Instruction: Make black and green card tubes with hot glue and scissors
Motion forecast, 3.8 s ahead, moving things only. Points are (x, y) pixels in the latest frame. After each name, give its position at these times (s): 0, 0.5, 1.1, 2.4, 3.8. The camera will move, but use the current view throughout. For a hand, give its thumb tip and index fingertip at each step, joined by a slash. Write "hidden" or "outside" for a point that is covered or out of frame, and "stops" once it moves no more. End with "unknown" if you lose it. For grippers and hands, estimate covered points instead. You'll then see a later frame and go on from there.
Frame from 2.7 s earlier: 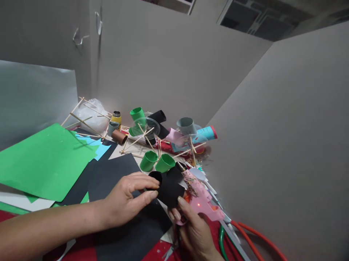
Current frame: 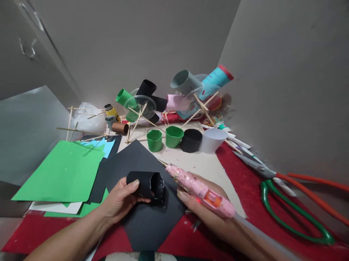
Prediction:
pink hot glue gun: (200, 191) (194, 210) (193, 209) (191, 203) (191, 198)
left hand: (141, 183)/(147, 184) (137, 177)/(143, 183) (137, 178)/(144, 185) (136, 180)/(142, 182) (133, 177)/(136, 185)
right hand: (178, 190)/(171, 184) (173, 208)/(188, 215) (172, 207)/(188, 216) (173, 202)/(189, 213) (173, 198)/(190, 207)

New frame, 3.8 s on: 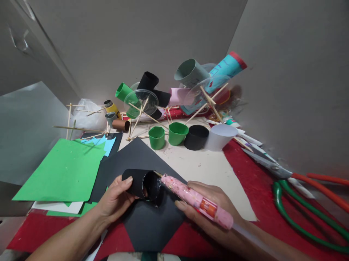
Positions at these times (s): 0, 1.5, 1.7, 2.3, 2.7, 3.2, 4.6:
black card tube: (140, 183) (142, 183) (142, 183) (135, 178) (135, 178) (134, 175) (133, 173)
pink hot glue gun: (196, 201) (196, 200) (195, 200) (196, 201) (197, 202) (196, 204) (194, 212)
left hand: (134, 178)/(137, 186) (135, 180)/(138, 182) (136, 183)/(139, 182) (128, 178)/(129, 183) (128, 177)/(130, 180) (128, 175)/(130, 175) (127, 173)/(129, 172)
right hand: (177, 200)/(196, 211) (176, 200)/(197, 211) (177, 200)/(197, 211) (177, 200)/(192, 211) (177, 201)/(197, 213) (177, 204)/(197, 214) (175, 209)/(194, 219)

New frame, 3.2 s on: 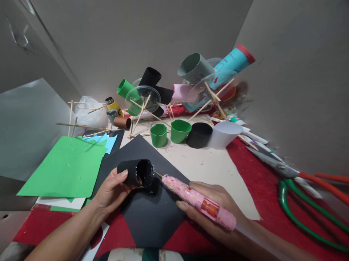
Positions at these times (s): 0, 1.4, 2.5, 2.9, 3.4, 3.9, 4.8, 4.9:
black card tube: (135, 173) (135, 171) (136, 166) (137, 167) (139, 168) (141, 172) (144, 176) (144, 176)
pink hot glue gun: (198, 202) (196, 210) (197, 202) (195, 203) (195, 206) (196, 206) stops
left hand: (129, 172)/(131, 173) (128, 171)/(131, 170) (132, 170)/(130, 169) (135, 169)/(133, 168) (137, 170)/(133, 169) (140, 172)/(141, 170) (144, 177)/(146, 175) (144, 177)/(146, 175)
right hand: (178, 201)/(199, 212) (177, 207)/(196, 217) (179, 201)/(195, 212) (177, 203)/(195, 214) (176, 206)/(195, 216) (176, 205)/(195, 216) (177, 202)/(194, 215) (177, 202)/(192, 214)

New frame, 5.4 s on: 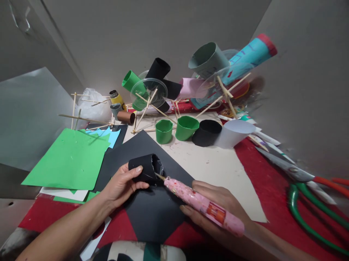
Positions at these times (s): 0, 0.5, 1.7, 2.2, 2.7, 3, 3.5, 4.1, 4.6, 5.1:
black card tube: (146, 168) (142, 165) (144, 168) (146, 173) (148, 176) stops
pink hot glue gun: (203, 207) (201, 205) (208, 206) (206, 208) (206, 205) (207, 204) (208, 203) (209, 203) (209, 206) (207, 199)
left hand: (145, 169)/(146, 167) (140, 165)/(138, 164) (142, 168)/(144, 167) (147, 173)/(148, 172) (148, 175)/(151, 176) (149, 176)/(152, 177) (148, 179)/(151, 180) stops

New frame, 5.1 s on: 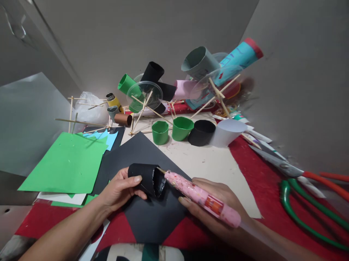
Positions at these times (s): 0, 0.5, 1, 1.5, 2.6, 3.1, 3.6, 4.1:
black card tube: (146, 179) (146, 180) (147, 180) (143, 177) (72, 155) (59, 175) (39, 195) outside
pink hot glue gun: (202, 198) (202, 196) (201, 198) (201, 196) (233, 168) (232, 166) stops
black card sheet: (153, 201) (153, 201) (153, 201) (153, 201) (153, 201) (152, 191) (139, 201) (113, 174)
left hand: (143, 179)/(147, 181) (142, 179)/(147, 180) (144, 180)/(148, 182) (136, 176)/(138, 177) (70, 157)/(76, 150) (60, 180)/(65, 172) (40, 202)/(44, 194) outside
right hand: (181, 195)/(195, 208) (181, 194)/(193, 206) (182, 195)/(198, 209) (182, 194)/(198, 209) (228, 182)/(235, 172) (156, 154)/(159, 149) (142, 154)/(153, 155) (125, 189)/(145, 196)

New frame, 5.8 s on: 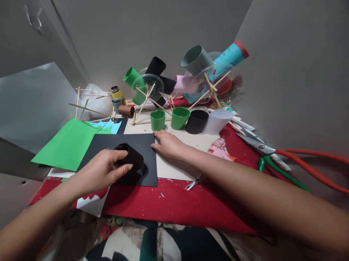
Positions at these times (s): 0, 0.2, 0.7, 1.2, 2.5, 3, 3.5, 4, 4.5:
black card tube: (130, 157) (127, 153) (141, 138) (145, 136) (145, 137) (149, 138) (149, 141) stops
left hand: (132, 166)/(128, 172) (129, 160)/(124, 167) (143, 139)/(133, 141) (149, 139)/(141, 141) (152, 139)/(144, 142) (155, 143)/(152, 141) (134, 135)/(136, 135) (137, 140)/(138, 139) (137, 137)/(136, 140)
right hand: (152, 144)/(152, 137) (149, 139)/(150, 135) (177, 132)/(173, 127) (194, 138)/(188, 137) (192, 142)/(187, 141) (190, 144)/(185, 144) (164, 132)/(156, 116) (143, 142)/(138, 132) (173, 119)/(170, 115)

